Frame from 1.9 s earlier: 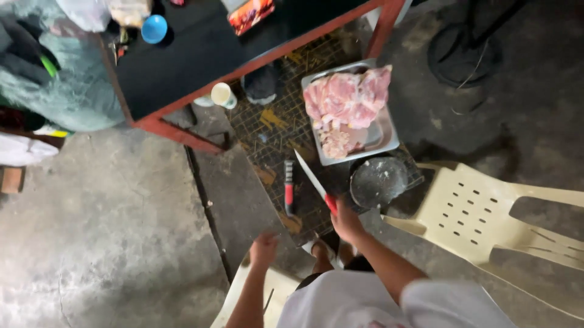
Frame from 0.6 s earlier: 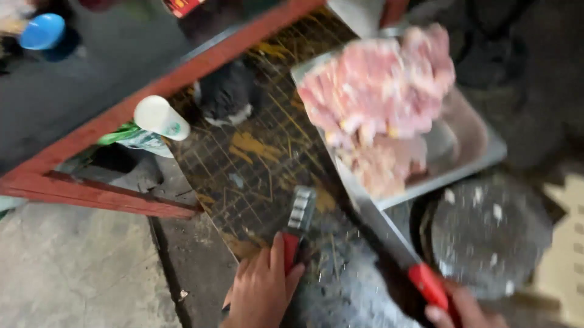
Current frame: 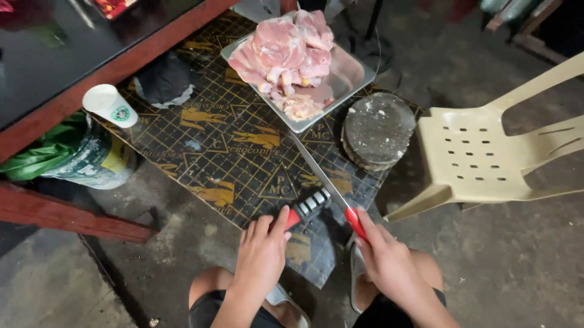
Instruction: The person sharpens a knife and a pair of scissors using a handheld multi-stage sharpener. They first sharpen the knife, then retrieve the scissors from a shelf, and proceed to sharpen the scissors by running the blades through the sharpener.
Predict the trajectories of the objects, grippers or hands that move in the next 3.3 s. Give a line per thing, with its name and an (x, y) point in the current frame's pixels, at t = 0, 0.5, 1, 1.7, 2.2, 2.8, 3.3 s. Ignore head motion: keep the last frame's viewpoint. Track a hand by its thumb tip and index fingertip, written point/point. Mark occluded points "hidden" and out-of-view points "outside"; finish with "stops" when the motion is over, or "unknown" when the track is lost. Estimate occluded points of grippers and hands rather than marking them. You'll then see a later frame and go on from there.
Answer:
red-handled kitchen knife: (332, 190) (319, 188) (364, 239) (356, 234) (311, 185) (364, 235) (339, 213)
right hand: (359, 242)/(361, 209) (342, 236)/(345, 203) (399, 293)/(394, 251) (384, 281)/(381, 241) (340, 232)/(338, 197) (418, 295)/(395, 244) (367, 264)/(364, 224)

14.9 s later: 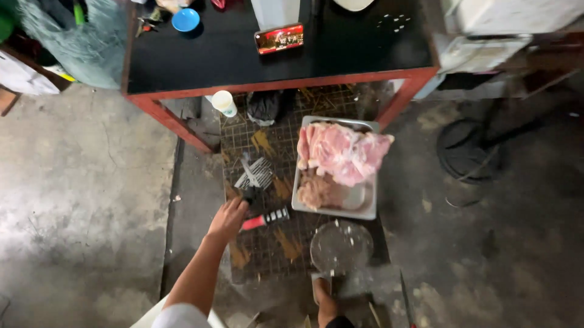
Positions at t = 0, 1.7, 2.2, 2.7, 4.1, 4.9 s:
red-handled kitchen knife: hidden hidden hidden hidden (328, 281) (289, 243)
red and black knife sharpener: (265, 220) (264, 217) (268, 216) (260, 252) (276, 273) (279, 262)
left hand: (248, 207)/(244, 203) (245, 224)/(246, 217) (262, 227)/(255, 213) (259, 267)/(251, 255) (273, 280)/(269, 272) (279, 276)/(268, 273)

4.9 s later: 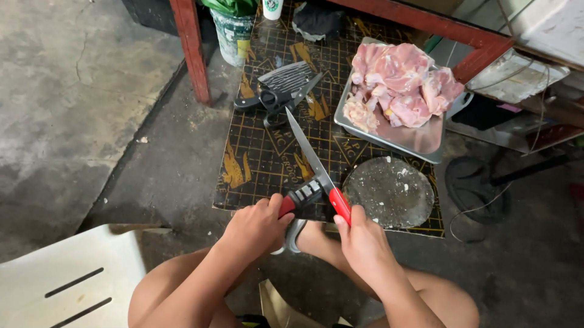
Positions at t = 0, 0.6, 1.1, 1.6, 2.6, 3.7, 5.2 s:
red-handled kitchen knife: (320, 171) (341, 213) (331, 196) (311, 174) (373, 207) (280, 165) (283, 166)
red and black knife sharpener: (294, 200) (294, 201) (293, 202) (292, 200) (292, 200) (262, 192) (263, 193)
left hand: (290, 218)/(274, 212) (290, 220)/(276, 211) (292, 222)/(277, 209) (290, 223)/(275, 207) (289, 222)/(271, 215) (260, 213)/(243, 210) (261, 214)/(244, 209)
right hand: (339, 220)/(352, 224) (365, 260)/(379, 264) (359, 245)/(376, 250) (333, 220)/(348, 223) (397, 268)/(412, 269) (305, 206)/(316, 208) (307, 207)/(319, 208)

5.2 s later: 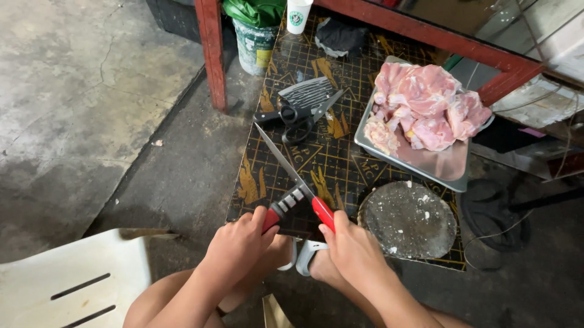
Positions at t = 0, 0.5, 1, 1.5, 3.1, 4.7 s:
red-handled kitchen knife: (300, 184) (327, 220) (351, 212) (305, 184) (336, 193) (344, 193)
red and black knife sharpener: (278, 210) (279, 211) (282, 210) (281, 209) (278, 206) (292, 200)
left hand: (275, 232)/(257, 225) (276, 233)/(257, 227) (278, 232)/(260, 227) (276, 231)/(259, 226) (275, 230)/(256, 227) (276, 113)/(266, 110)
right hand: (323, 228)/(336, 230) (360, 269)/(374, 268) (383, 277)/(402, 272) (329, 233)/(343, 234) (350, 246)/(346, 210) unknown

